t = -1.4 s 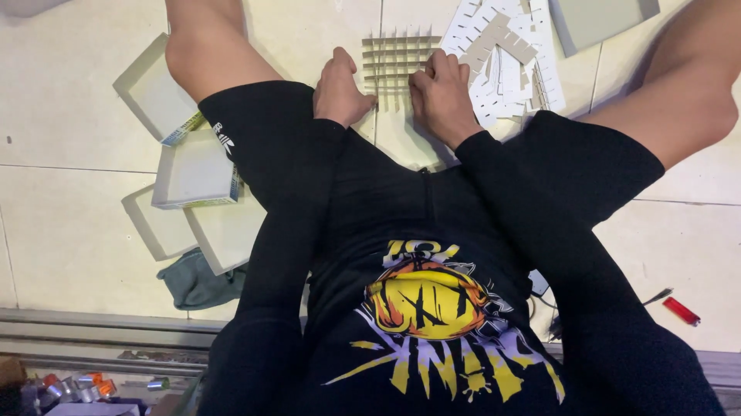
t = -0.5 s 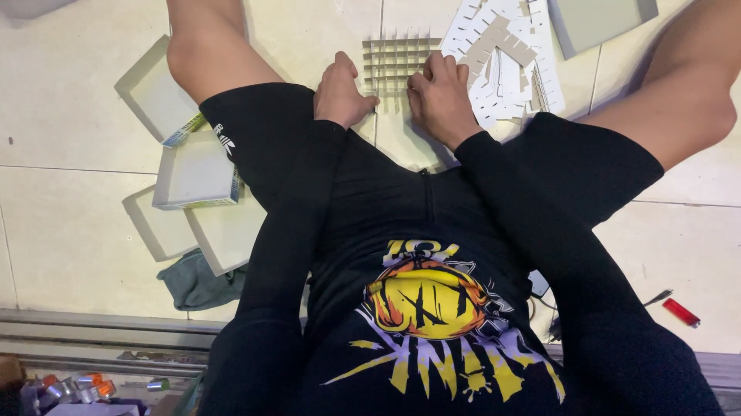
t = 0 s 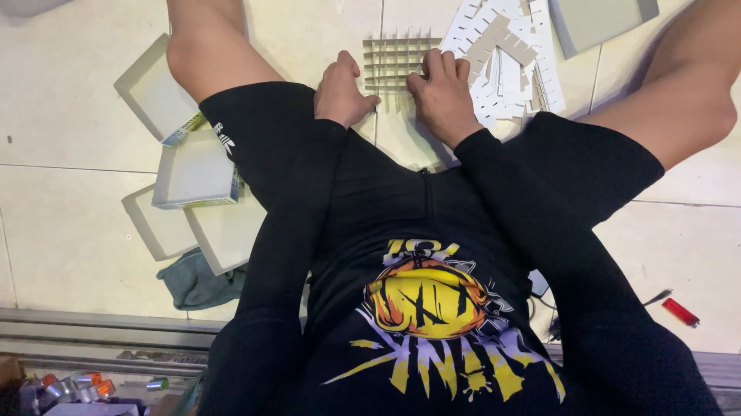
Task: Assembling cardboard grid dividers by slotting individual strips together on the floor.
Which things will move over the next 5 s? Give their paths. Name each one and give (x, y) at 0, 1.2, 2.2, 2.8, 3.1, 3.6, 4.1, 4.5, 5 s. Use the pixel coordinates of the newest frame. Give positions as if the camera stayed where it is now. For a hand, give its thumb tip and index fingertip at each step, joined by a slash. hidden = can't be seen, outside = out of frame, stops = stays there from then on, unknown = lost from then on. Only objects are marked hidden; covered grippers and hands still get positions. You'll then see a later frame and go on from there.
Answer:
slotted cardboard strip: (514, 43) (514, 43) (514, 43) (514, 43) (514, 43) (508, 42) (471, 50) (433, 58) (398, 93)
left hand: (377, 100)/(356, 77) (371, 90)/(369, 94) (402, 100)/(410, 94) (396, 99)/(405, 95) (391, 90)/(400, 86) (379, 74)/(387, 71) (376, 70)/(385, 64) (384, 67)/(387, 47) (369, 90)/(374, 90)
right hand: (417, 83)/(420, 86) (427, 78)/(425, 78) (437, 85)/(434, 82) (439, 88)/(435, 83) (445, 86)/(435, 84) (522, 60)/(520, 52) (559, 57)/(551, 66) (468, 64)/(466, 64) (433, 95)/(426, 90)

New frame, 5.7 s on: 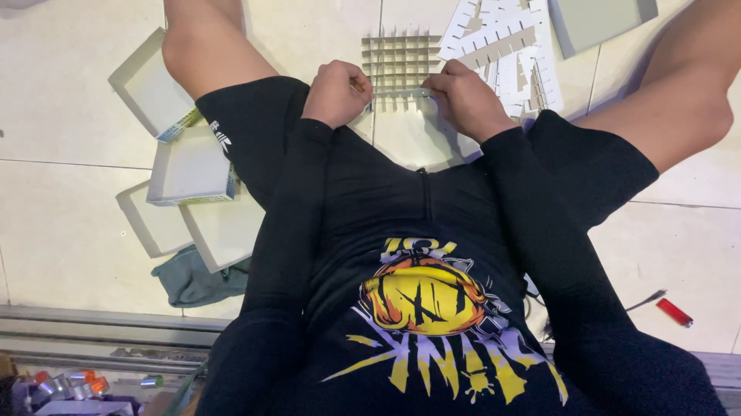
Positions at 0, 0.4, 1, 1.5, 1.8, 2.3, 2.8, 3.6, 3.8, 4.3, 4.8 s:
left hand: (369, 89)/(372, 95) (366, 91)/(367, 95) (364, 94)/(366, 94) (362, 90)/(363, 99) (362, 95)/(367, 97) (361, 95)/(365, 100) (361, 94)/(374, 103) (360, 98)/(371, 104) (362, 98)/(371, 106) (353, 99)/(364, 105) (356, 98)/(360, 104)
right hand: (430, 92)/(425, 87) (432, 92)/(421, 86) (430, 91)/(421, 86) (429, 94)/(422, 90) (434, 91)/(428, 90) (439, 95)/(437, 98) (440, 95)/(437, 98) (432, 101)/(433, 106) (435, 100)/(438, 109) (426, 100)/(434, 105) (430, 98)/(429, 98)

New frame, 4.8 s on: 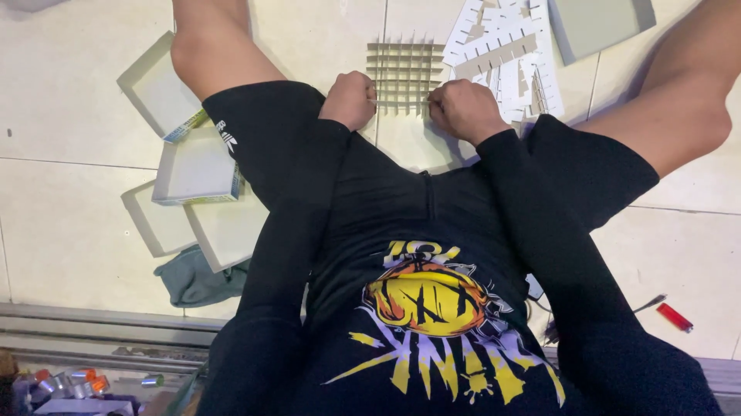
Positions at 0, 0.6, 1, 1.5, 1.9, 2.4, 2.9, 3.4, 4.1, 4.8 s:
left hand: (360, 102)/(364, 108) (363, 91)/(359, 105) (362, 94)/(367, 105) (360, 95)/(364, 103) (361, 92)/(363, 103) (359, 94)/(364, 100) (357, 97)/(367, 99) (359, 96)/(367, 93) (361, 93)/(370, 94) (360, 94)/(370, 99)

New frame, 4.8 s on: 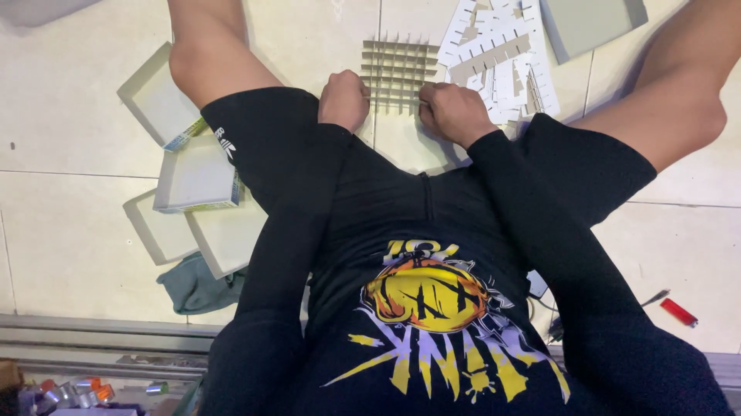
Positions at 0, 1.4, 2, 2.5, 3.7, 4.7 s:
left hand: (356, 98)/(365, 103) (357, 98)/(366, 99) (355, 100)/(365, 106) (355, 98)/(367, 100) (356, 98)/(365, 106) (351, 100)/(353, 89)
right hand: (426, 105)/(433, 109) (416, 122)/(409, 114) (430, 98)/(430, 99) (440, 103)/(443, 112) (430, 103)/(441, 116) (438, 118)/(438, 103)

